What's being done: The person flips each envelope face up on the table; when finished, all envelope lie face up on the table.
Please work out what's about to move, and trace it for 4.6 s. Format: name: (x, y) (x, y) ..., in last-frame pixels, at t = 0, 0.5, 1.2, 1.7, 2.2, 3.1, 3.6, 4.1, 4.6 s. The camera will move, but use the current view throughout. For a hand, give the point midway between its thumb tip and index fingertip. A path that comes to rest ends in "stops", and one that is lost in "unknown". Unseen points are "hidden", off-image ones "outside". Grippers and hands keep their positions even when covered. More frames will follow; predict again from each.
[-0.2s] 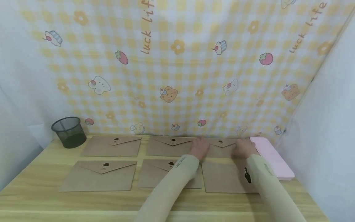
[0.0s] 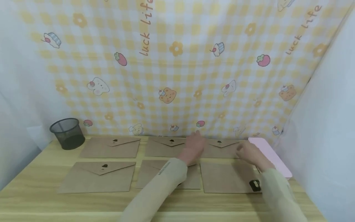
brown paper envelope: (230, 178) (230, 178) (229, 178) (230, 178) (234, 171) (234, 162) (237, 151) (233, 156) (230, 162)
left hand: (199, 148) (207, 170) (215, 186) (214, 190) (214, 175) (205, 166) (209, 155) (205, 157) (205, 161)
right hand: (238, 155) (249, 175) (247, 185) (249, 186) (254, 177) (261, 164) (261, 157) (256, 160) (253, 165)

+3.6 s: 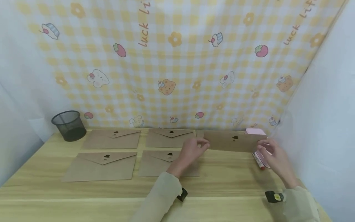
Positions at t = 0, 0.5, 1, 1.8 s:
brown paper envelope: (235, 141) (231, 146) (228, 153) hidden
right hand: (258, 146) (253, 149) (250, 154) unknown

